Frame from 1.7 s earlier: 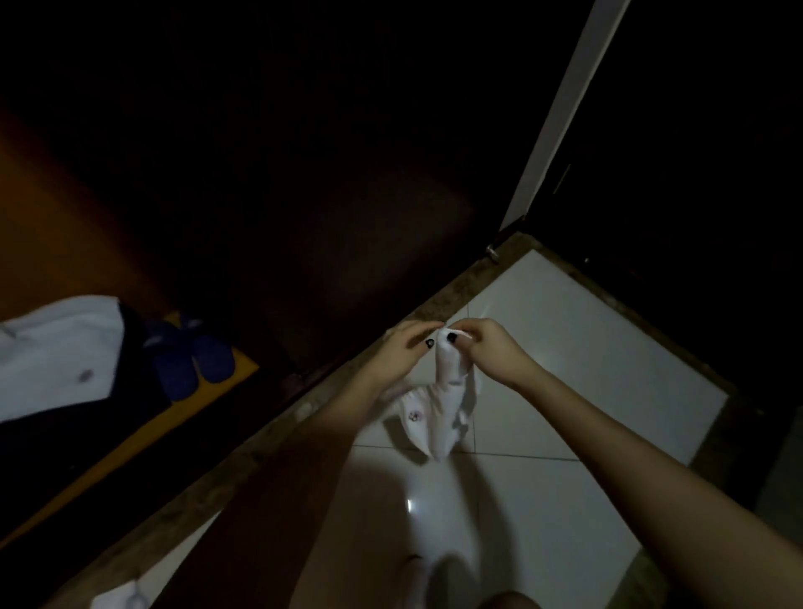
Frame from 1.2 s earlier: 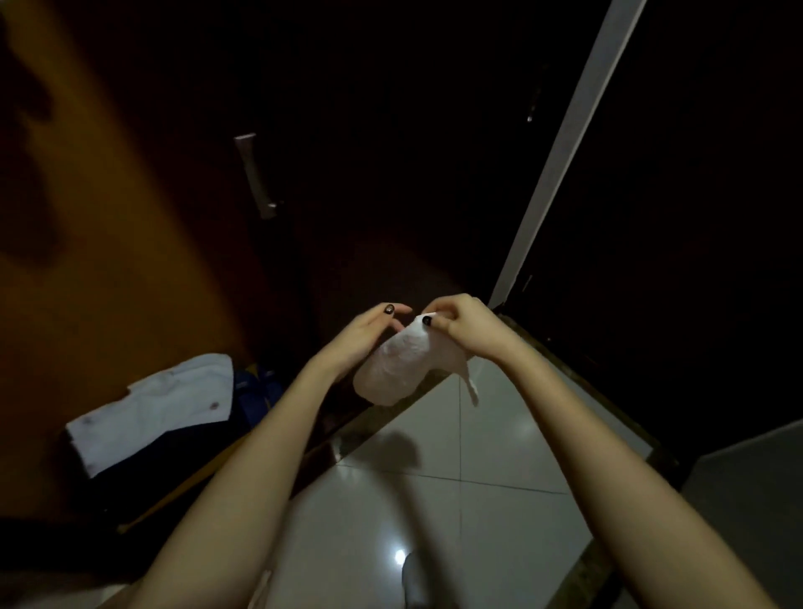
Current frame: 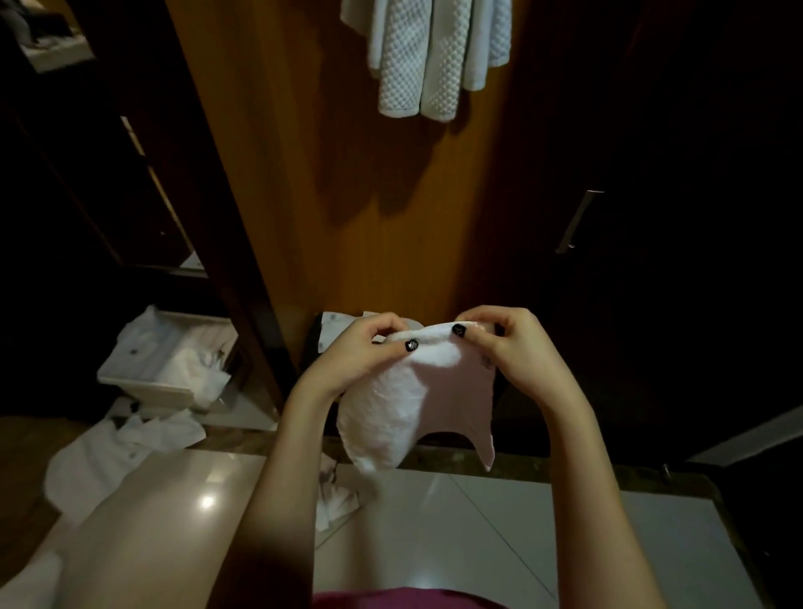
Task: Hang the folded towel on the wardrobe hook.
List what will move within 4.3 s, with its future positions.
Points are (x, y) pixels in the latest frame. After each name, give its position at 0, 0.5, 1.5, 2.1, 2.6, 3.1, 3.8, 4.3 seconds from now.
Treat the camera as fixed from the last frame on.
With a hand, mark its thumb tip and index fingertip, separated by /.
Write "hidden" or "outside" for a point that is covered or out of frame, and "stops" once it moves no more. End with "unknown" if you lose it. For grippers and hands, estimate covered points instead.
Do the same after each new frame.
white towel with red flower and label: (417, 389) (428, 399) (422, 428) (466, 385) (468, 426) (486, 436) (460, 406) (484, 422)
left hand: (415, 343)/(416, 344) (417, 348)/(406, 359) (431, 322)/(399, 331) (417, 328)/(404, 334) (436, 342)/(436, 331) (449, 368)/(450, 371) (476, 358)/(458, 358) (479, 342)/(459, 341)
right hand: (457, 321)/(448, 324) (469, 339)/(466, 347) (484, 345)/(485, 360) (510, 338)/(525, 346) (511, 351)/(503, 344) (503, 375)/(488, 368) (504, 358)/(509, 336) (499, 339)/(508, 330)

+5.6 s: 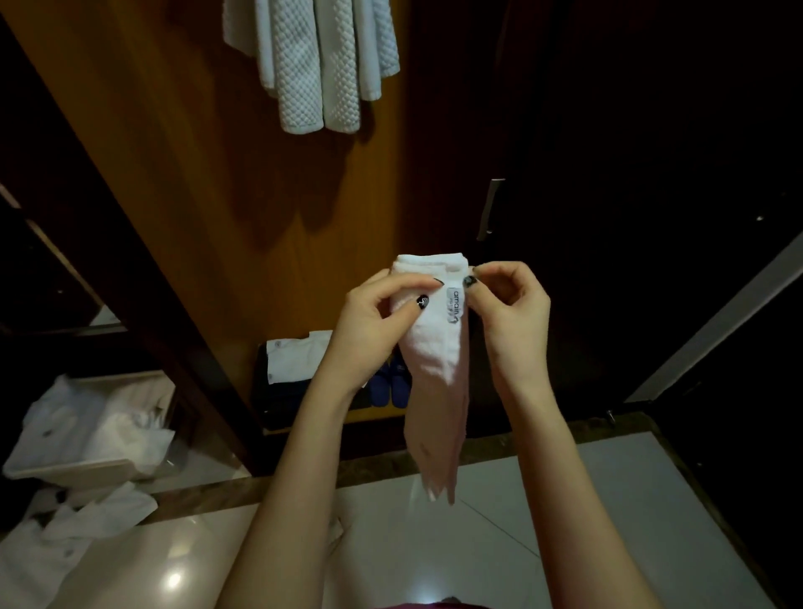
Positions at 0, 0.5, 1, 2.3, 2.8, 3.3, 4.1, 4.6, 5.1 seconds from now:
white towel with red flower and label: (434, 370) (451, 324) (437, 352) (427, 367) (423, 356) (453, 313) (442, 263) (433, 257) (455, 253)
left hand: (419, 301)/(439, 281) (432, 271)/(453, 234) (431, 277)/(401, 220) (419, 289)/(381, 241) (413, 293)/(402, 246) (423, 239)/(431, 198) (393, 177)/(395, 135) (381, 182)/(377, 150) (409, 167)/(405, 136)
right hand: (467, 281)/(470, 270) (462, 262)/(458, 239) (457, 264)/(448, 262) (442, 299)/(440, 299) (443, 290)/(445, 292) (477, 269)/(480, 251) (459, 300)/(468, 275) (472, 321)/(468, 334) (505, 308)/(479, 314)

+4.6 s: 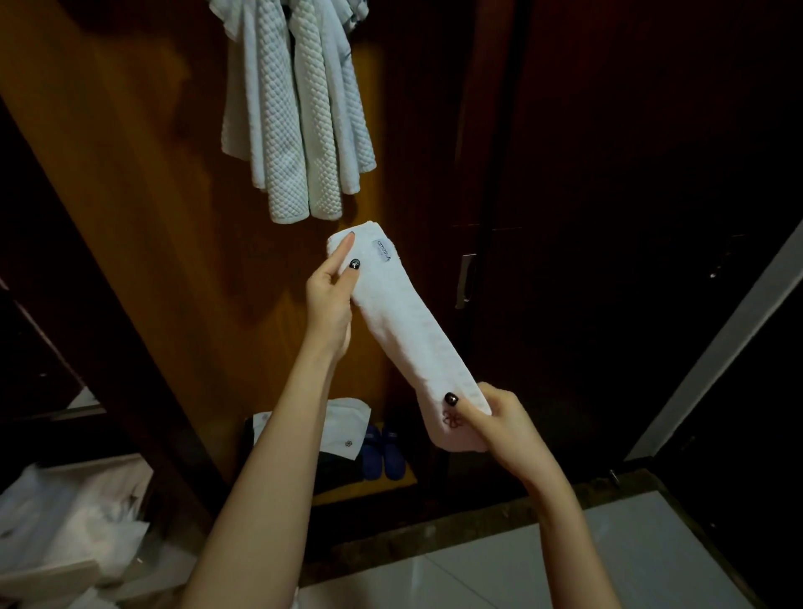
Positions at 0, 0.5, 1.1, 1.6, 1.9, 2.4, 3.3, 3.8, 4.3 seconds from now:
white towel with red flower and label: (408, 335) (428, 331) (429, 305) (424, 285) (425, 303) (421, 308) (427, 318) (437, 309) (435, 317)
left hand: (358, 270)/(353, 243) (383, 255)/(379, 229) (400, 224)/(395, 191) (382, 214)/(379, 171) (364, 243)/(350, 212) (372, 267)/(354, 234) (424, 250)/(430, 201) (438, 234)/(440, 180) (428, 242)/(430, 184)
right hand: (447, 396)/(445, 409) (475, 384)/(453, 389) (467, 395)/(445, 390) (477, 371)/(468, 387) (495, 366)/(484, 381) (495, 366)/(489, 350) (444, 300)/(451, 297) (453, 285)/(437, 280) (439, 287)/(430, 280)

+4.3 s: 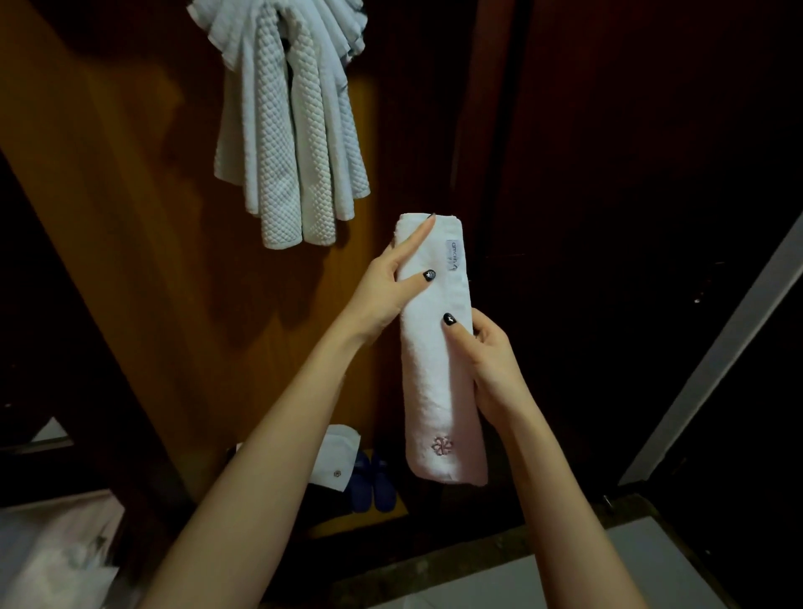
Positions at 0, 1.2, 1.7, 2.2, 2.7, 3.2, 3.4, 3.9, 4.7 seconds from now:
white towel with red flower and label: (437, 349) (388, 311) (354, 323) (358, 288) (331, 118) outside outside outside outside
left hand: (428, 273)/(431, 216) (355, 245)/(330, 205) (304, 270)/(275, 236) (293, 256)/(280, 221) (228, 104)/(225, 62) outside outside outside outside
right hand: (440, 319)/(431, 312) (420, 358)/(424, 315) (427, 377)/(416, 379) (466, 325)/(444, 315) (427, 160)/(418, 147) (389, 1)/outside outside outside outside/(360, 28)

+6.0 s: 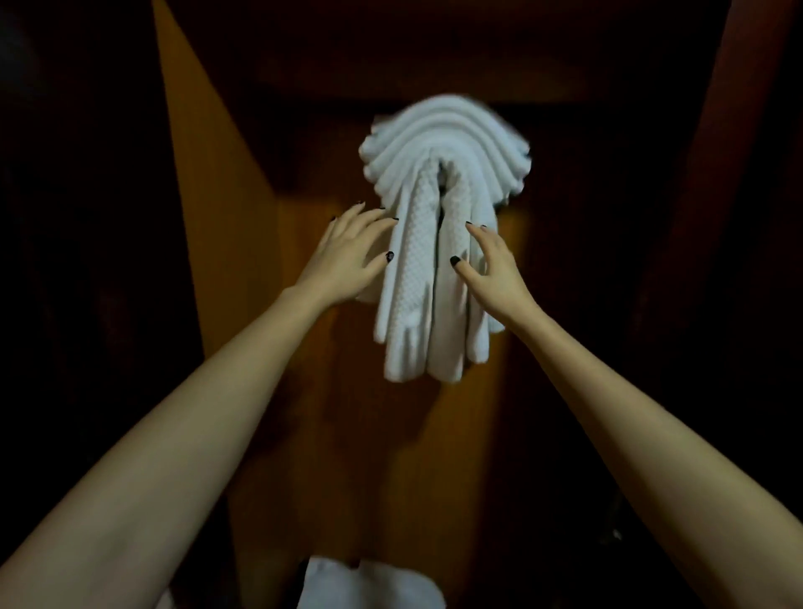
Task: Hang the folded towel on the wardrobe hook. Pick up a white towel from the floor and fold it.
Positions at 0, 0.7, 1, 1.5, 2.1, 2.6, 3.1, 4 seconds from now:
white towel with red flower: (401, 589) (401, 589) (401, 589) (401, 589) outside (405, 595) outside outside
left hand: (386, 250)/(390, 217) (340, 574)/(340, 555) outside outside outside (391, 530)/(394, 528) (439, 513)/(447, 523) outside
right hand: (455, 259)/(469, 223) (409, 591)/(415, 568) outside outside outside (424, 536)/(414, 529) (482, 513)/(473, 520) outside

